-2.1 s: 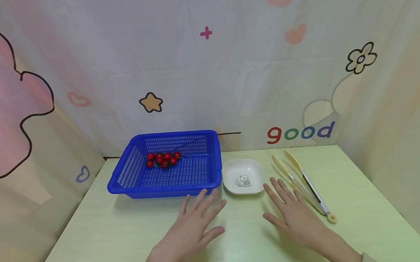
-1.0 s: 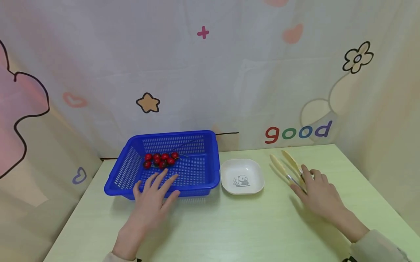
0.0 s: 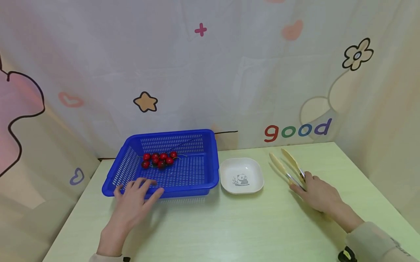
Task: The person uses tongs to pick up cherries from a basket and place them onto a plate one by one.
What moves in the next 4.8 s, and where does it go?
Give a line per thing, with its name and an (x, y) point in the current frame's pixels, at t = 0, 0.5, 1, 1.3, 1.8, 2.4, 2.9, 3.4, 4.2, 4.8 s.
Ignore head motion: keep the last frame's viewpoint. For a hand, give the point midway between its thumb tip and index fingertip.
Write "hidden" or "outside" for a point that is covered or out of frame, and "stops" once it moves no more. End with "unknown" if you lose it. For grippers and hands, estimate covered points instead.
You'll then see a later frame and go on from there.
cream and steel tongs: (298, 180) (297, 179) (297, 178) (296, 173) (292, 170) (283, 163) (267, 157) (245, 149) (210, 148) (189, 155)
right hand: (294, 180) (295, 182) (294, 178) (291, 172) (285, 166) (277, 160) (264, 155) (245, 149) (213, 148) (193, 155)

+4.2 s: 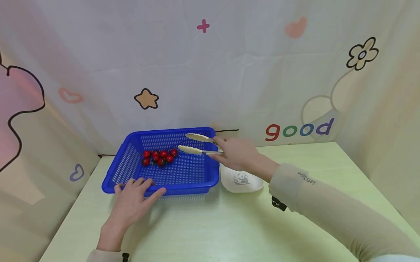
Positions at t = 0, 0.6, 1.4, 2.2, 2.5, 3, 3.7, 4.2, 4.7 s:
cream and steel tongs: (211, 147) (189, 154) (181, 163) (181, 166) (181, 166) (187, 158) (201, 156) (219, 155) (245, 156)
red cherry: (161, 162) (161, 162) (161, 162) (160, 165) (160, 165) (164, 155) (174, 151) (190, 147) (213, 144)
right hand: (213, 147) (194, 153) (186, 162) (187, 166) (186, 165) (192, 156) (205, 156) (224, 155) (246, 157)

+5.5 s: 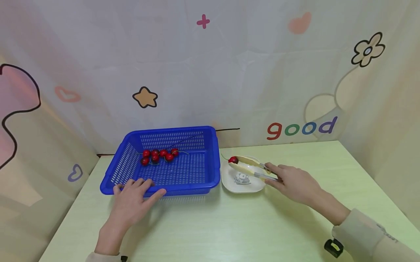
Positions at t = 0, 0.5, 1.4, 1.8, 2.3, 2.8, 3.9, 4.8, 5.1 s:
cream and steel tongs: (264, 171) (263, 172) (243, 150) (226, 145) (210, 145) (200, 147) (186, 157) stops
red cherry: (234, 161) (238, 174) stops
right hand: (264, 171) (263, 171) (245, 150) (228, 146) (214, 144) (205, 146) (191, 156) stops

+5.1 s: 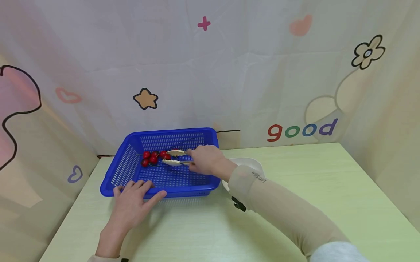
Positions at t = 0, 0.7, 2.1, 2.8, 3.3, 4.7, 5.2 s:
cream and steel tongs: (187, 158) (192, 156) (244, 155) (271, 164) (270, 172) (236, 148) (222, 146)
red cherry: (167, 157) (166, 154) (213, 144) (238, 151) (240, 163) (249, 174) (249, 174)
right hand: (192, 157) (198, 155) (247, 157) (270, 164) (271, 171) (238, 150) (225, 147)

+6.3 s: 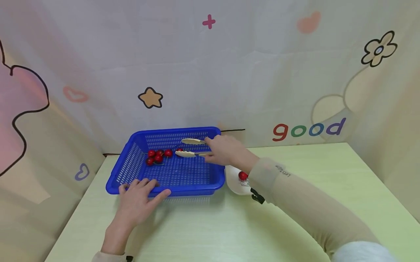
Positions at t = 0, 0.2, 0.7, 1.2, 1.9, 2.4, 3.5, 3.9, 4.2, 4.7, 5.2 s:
cream and steel tongs: (203, 148) (200, 150) (196, 150) (194, 154) (194, 154) (194, 154) (222, 144) (235, 145) (246, 150) (262, 157) (268, 165)
red cherry: (179, 151) (179, 151) (179, 151) (179, 151) (177, 153) (172, 151) (193, 137) (204, 136) (215, 140) (230, 145) (235, 155)
right hand: (208, 149) (206, 150) (203, 153) (202, 157) (202, 157) (199, 155) (224, 146) (237, 149) (248, 151) (263, 158) (269, 166)

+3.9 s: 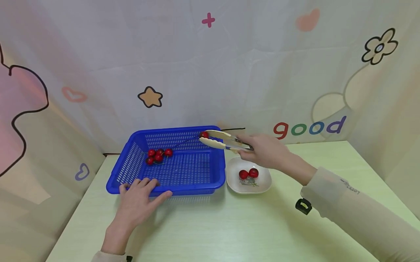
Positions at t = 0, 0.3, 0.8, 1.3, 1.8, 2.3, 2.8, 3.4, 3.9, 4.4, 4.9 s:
cream and steel tongs: (236, 144) (247, 149) (263, 156) (269, 164) (268, 171) (267, 165) (263, 155) (239, 146) (221, 145) (203, 150) (195, 150)
red cherry: (204, 135) (215, 139) (230, 144) (236, 154) (237, 164) (235, 169) (235, 169) (235, 169) (235, 169) (235, 169) hidden
right hand: (237, 148) (248, 150) (264, 157) (269, 165) (268, 171) (268, 165) (264, 155) (243, 148) (223, 145) (207, 149) (199, 150)

